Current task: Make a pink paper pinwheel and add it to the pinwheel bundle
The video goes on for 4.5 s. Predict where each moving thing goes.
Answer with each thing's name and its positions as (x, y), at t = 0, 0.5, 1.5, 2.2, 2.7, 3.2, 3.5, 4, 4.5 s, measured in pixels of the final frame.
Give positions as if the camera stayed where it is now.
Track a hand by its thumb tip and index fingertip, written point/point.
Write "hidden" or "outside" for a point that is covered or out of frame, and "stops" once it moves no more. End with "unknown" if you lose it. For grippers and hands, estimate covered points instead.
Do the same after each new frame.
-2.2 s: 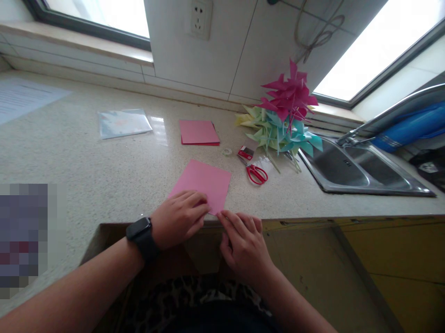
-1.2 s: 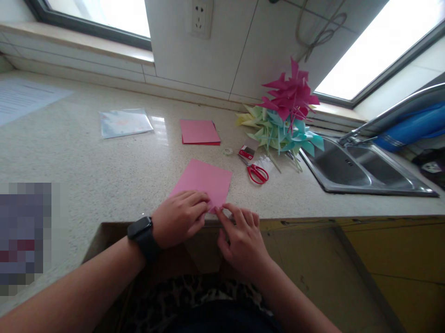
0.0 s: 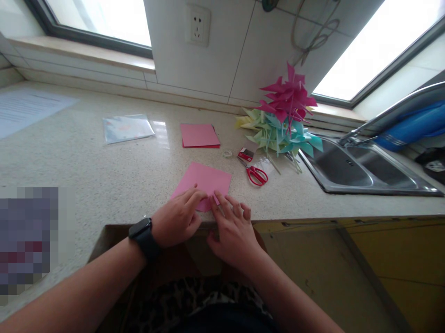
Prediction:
pink square paper sheet: (202, 189) (203, 189) (214, 190) (212, 194) stops
left hand: (195, 212)/(210, 200) (203, 216)/(213, 212) (207, 221)/(217, 214) (207, 227)/(218, 214) (205, 229)/(217, 214) stops
right hand: (213, 231)/(210, 199) (215, 231)/(211, 197) (229, 232)/(221, 211) (226, 232)/(221, 212) (230, 239)/(224, 221) (228, 235)/(222, 216) (231, 242)/(224, 221) (230, 240)/(224, 220) (228, 236)/(220, 213)

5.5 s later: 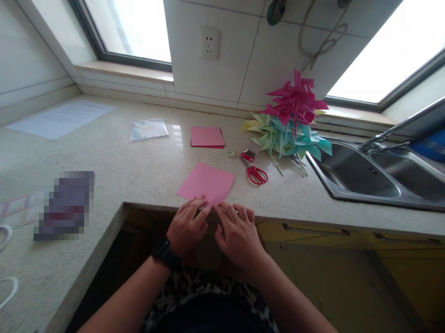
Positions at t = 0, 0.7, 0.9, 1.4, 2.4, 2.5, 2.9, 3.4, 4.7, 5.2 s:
left hand: (202, 217)/(213, 207) (195, 209)/(203, 201) (195, 209)/(203, 201) (195, 210)/(202, 199) (193, 211)/(198, 196) (193, 211)/(200, 196) (194, 211)/(205, 198) (195, 211)/(205, 197) (197, 212)/(202, 198) (198, 212)/(203, 200)
right hand: (220, 225)/(215, 206) (215, 226)/(213, 202) (212, 227)/(211, 200) (207, 225)/(209, 195) (202, 218)/(207, 186) (202, 218)/(206, 186) (205, 216)/(206, 184) (213, 220)/(206, 191) (222, 233)/(213, 209) (217, 231)/(211, 204)

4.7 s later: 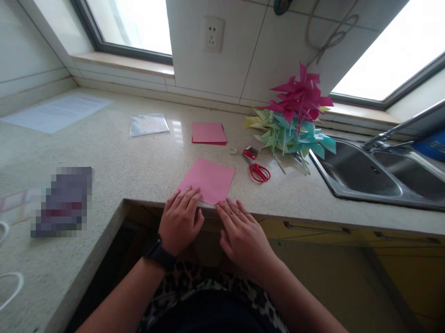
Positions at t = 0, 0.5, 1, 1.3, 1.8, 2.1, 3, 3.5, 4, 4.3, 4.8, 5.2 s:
pink square paper sheet: (206, 181) (207, 181) (205, 180) (209, 180) (213, 176) stops
left hand: (199, 209)/(204, 195) (200, 210)/(205, 198) (199, 210)/(204, 195) (206, 213)/(212, 198) (211, 211)/(214, 192) stops
right hand: (224, 231)/(215, 207) (220, 229)/(214, 202) (216, 225)/(214, 196) (219, 222)/(213, 199) (224, 211)/(218, 194) (226, 215)/(218, 201) (227, 217)/(218, 202) (228, 219)/(219, 204) (227, 218)/(218, 202) (229, 218)/(220, 206) stops

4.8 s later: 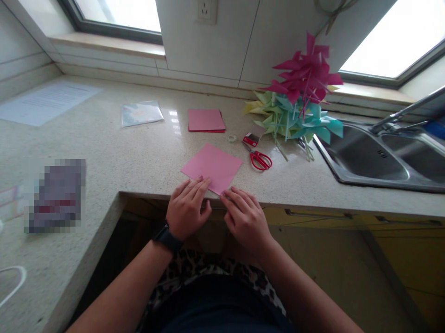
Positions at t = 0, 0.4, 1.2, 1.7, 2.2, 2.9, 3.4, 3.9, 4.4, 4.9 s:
pink square paper sheet: (212, 166) (212, 167) (212, 166) (211, 167) (211, 166) (211, 167) (211, 167) (211, 167) (218, 171) (232, 182)
left hand: (207, 201)/(213, 182) (207, 201)/(214, 181) (207, 201)/(214, 181) (207, 201)/(214, 182) (208, 202)/(217, 188) (208, 204)/(216, 194) (208, 204)/(216, 194) (208, 204)/(216, 193) (207, 204)/(214, 195) (204, 190)/(202, 181)
right hand: (229, 209)/(220, 196) (229, 208)/(219, 195) (226, 206)/(218, 194) (225, 207)/(218, 194) (225, 208)/(219, 193) (225, 208)/(219, 193) (225, 209)/(219, 194) (224, 209)/(218, 193) (237, 196)/(228, 182) (216, 207)/(214, 193)

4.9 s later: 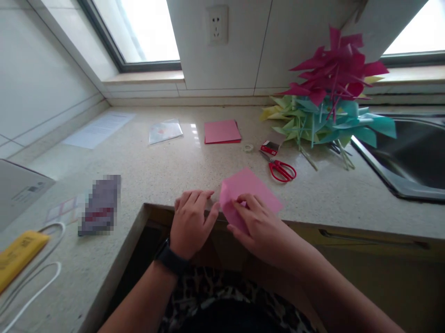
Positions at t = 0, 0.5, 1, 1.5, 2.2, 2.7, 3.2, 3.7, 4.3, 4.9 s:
pink square paper sheet: (248, 197) (232, 201) (227, 196) stops
left hand: (217, 205)/(217, 195) (225, 172)/(227, 176) (226, 166)/(228, 170) stops
right hand: (230, 224)/(228, 207) (232, 167)/(230, 165) (229, 164)/(228, 168) stops

